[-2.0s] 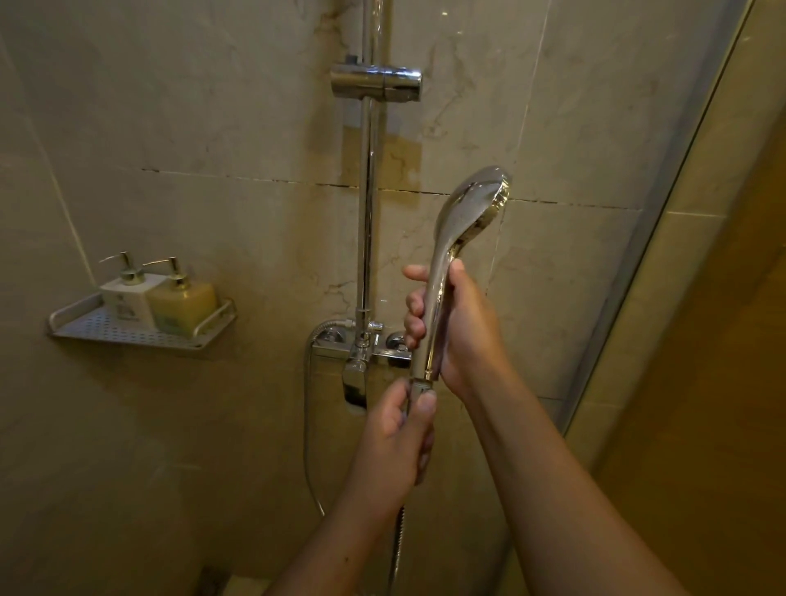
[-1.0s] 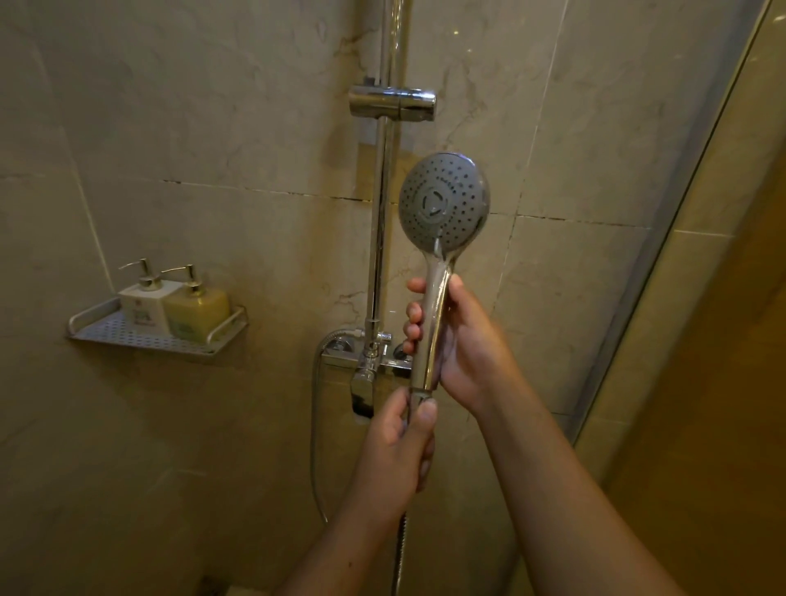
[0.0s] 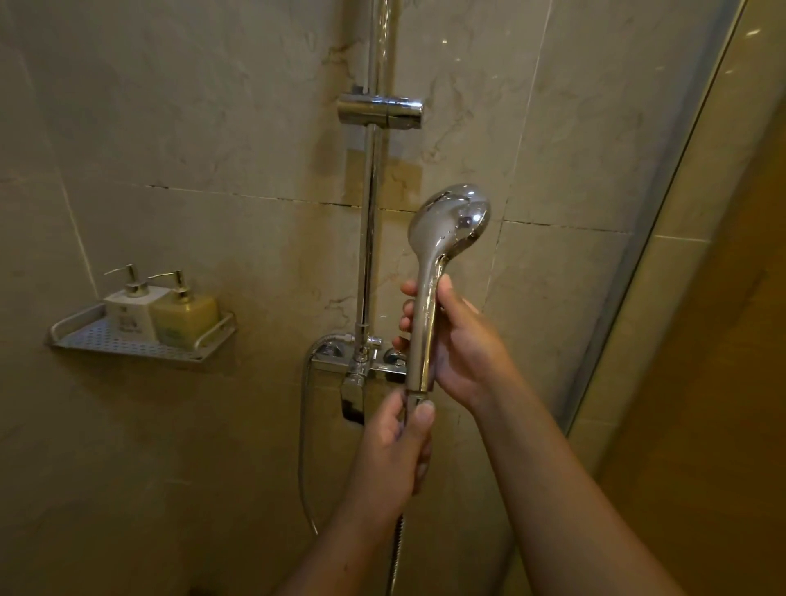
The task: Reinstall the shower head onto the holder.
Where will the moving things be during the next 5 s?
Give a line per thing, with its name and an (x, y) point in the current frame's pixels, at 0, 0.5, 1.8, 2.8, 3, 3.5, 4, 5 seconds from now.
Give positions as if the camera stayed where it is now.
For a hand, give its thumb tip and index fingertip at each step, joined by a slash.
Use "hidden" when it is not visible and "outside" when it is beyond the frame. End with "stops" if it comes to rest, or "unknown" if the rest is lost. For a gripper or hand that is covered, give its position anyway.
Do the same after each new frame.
chrome handheld shower head: (432, 265) (434, 273) (414, 274) (416, 271) (408, 280) (417, 283) (421, 281) (403, 282)
left hand: (431, 402)/(436, 410) (427, 409)/(428, 419) (424, 404)/(422, 418) (419, 411)/(425, 421) (417, 412)/(421, 424) (417, 415)/(418, 425) (417, 414)/(420, 426) (406, 419)/(414, 432)
right hand: (436, 277)/(397, 289) (439, 274)/(391, 294) (417, 281)/(386, 292) (423, 285)/(383, 289) (396, 293)/(395, 299) (418, 294)/(373, 296) (396, 292)/(395, 292) (405, 290)/(374, 306)

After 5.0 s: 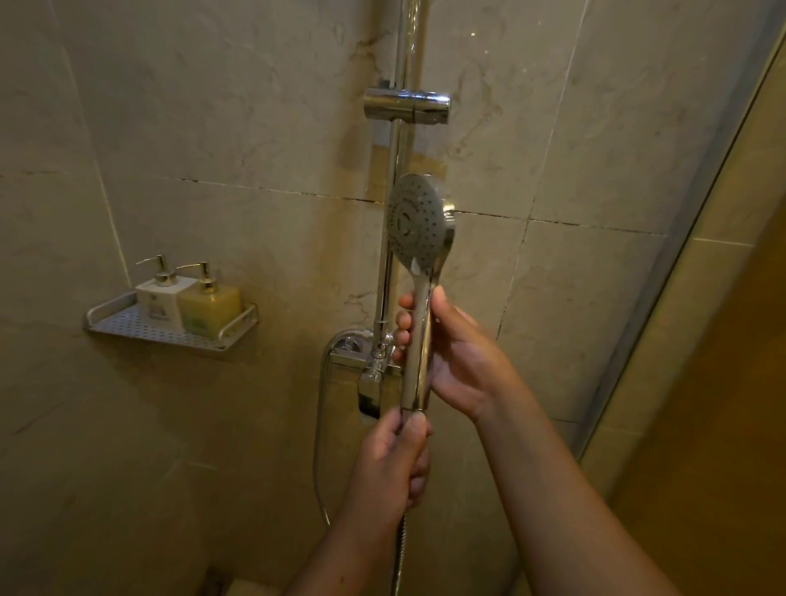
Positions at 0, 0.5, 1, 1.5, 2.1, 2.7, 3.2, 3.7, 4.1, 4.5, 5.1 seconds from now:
chrome handheld shower head: (425, 280) (431, 284) (422, 279) (442, 266) (445, 290) (461, 276) (466, 305) (503, 313) (460, 341) (487, 411) (576, 503)
flexible metal shower hose: (399, 555) (400, 564) (408, 562) (409, 550) (324, 514) (422, 560) (412, 553) (441, 519) (387, 496) (322, 540) (370, 562)
left hand: (424, 419)/(431, 432) (427, 419)/(438, 439) (424, 403)/(436, 435) (427, 398)/(441, 433) (430, 413)/(438, 444) (435, 404)/(450, 441) (455, 418)/(445, 453) (469, 418)/(471, 448) (421, 427)/(425, 438) (368, 367)/(360, 373) (380, 365)/(379, 381)
right hand: (427, 289)/(394, 303) (422, 284)/(398, 304) (431, 273)/(394, 300) (445, 261)/(394, 289) (421, 291)/(421, 309) (450, 271)/(432, 302) (443, 303)/(439, 330) (534, 292)/(481, 313) (481, 320)/(452, 349) (493, 388)/(474, 420) (569, 470)/(560, 503)

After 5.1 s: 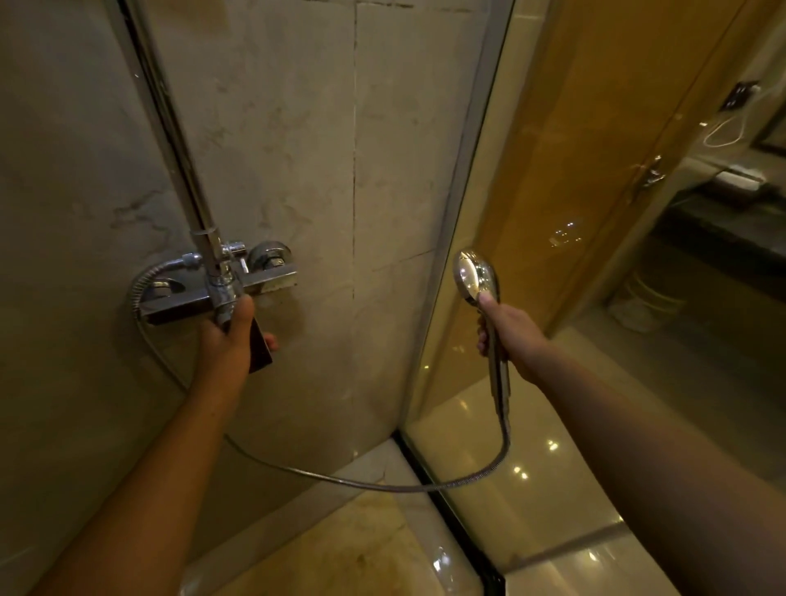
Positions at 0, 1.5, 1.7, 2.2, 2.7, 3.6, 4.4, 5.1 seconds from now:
chrome handheld shower head: (490, 316) (500, 295) (501, 293) (506, 289) (507, 289) (501, 290) (435, 264) (362, 180)
flexible metal shower hose: (350, 483) (341, 469) (341, 470) (343, 499) (341, 476) (348, 492) (311, 485) (378, 411)
chrome faucet lever: (252, 345) (251, 351) (251, 351) (251, 351) (252, 350) (251, 346) (247, 341) (250, 320)
left hand: (244, 294)/(241, 313) (251, 285)/(252, 308) (251, 285)/(250, 308) (250, 285)/(250, 309) (249, 286)/(249, 308) (253, 295)/(243, 299) (250, 296)/(239, 302) (267, 287)/(266, 280)
right hand: (479, 293)/(474, 323) (492, 271)/(481, 298) (493, 269)/(482, 296) (499, 265)/(485, 291) (500, 264)/(485, 289) (493, 265)/(478, 291) (429, 236)/(417, 269) (365, 126)/(325, 189)

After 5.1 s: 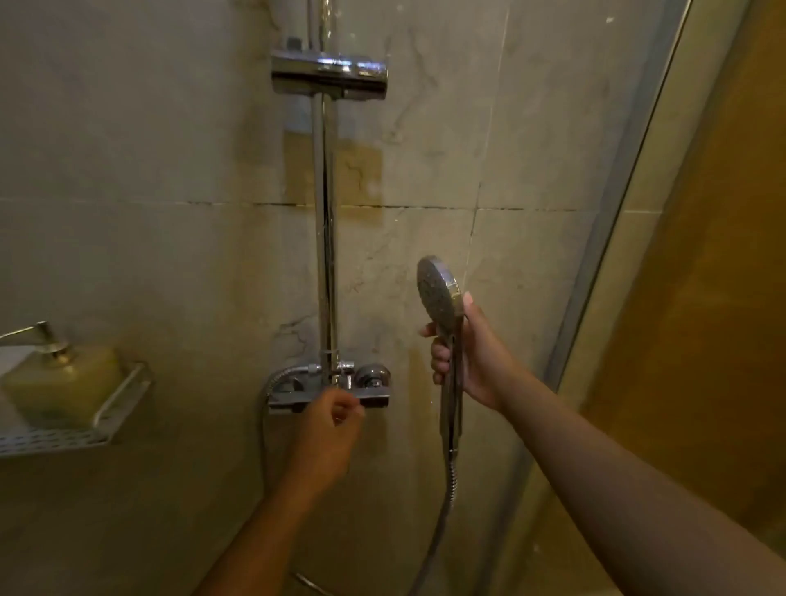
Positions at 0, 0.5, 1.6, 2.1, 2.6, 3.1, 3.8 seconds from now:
chrome handheld shower head: (451, 338) (475, 287) outside outside outside stops
flexible metal shower hose: (424, 569) (456, 466) (399, 255) (378, 252) (373, 281) (374, 291) (395, 382)
left hand: (359, 406)/(359, 400) (464, 391)/(458, 377) (410, 145)/(410, 135) (376, 131)/(386, 137) (376, 182)/(380, 194) (375, 189)/(376, 197) (384, 257)/(378, 246)
right hand: (464, 295)/(423, 336) (458, 252)/(426, 282) outside outside outside outside (381, 179)/(386, 145)

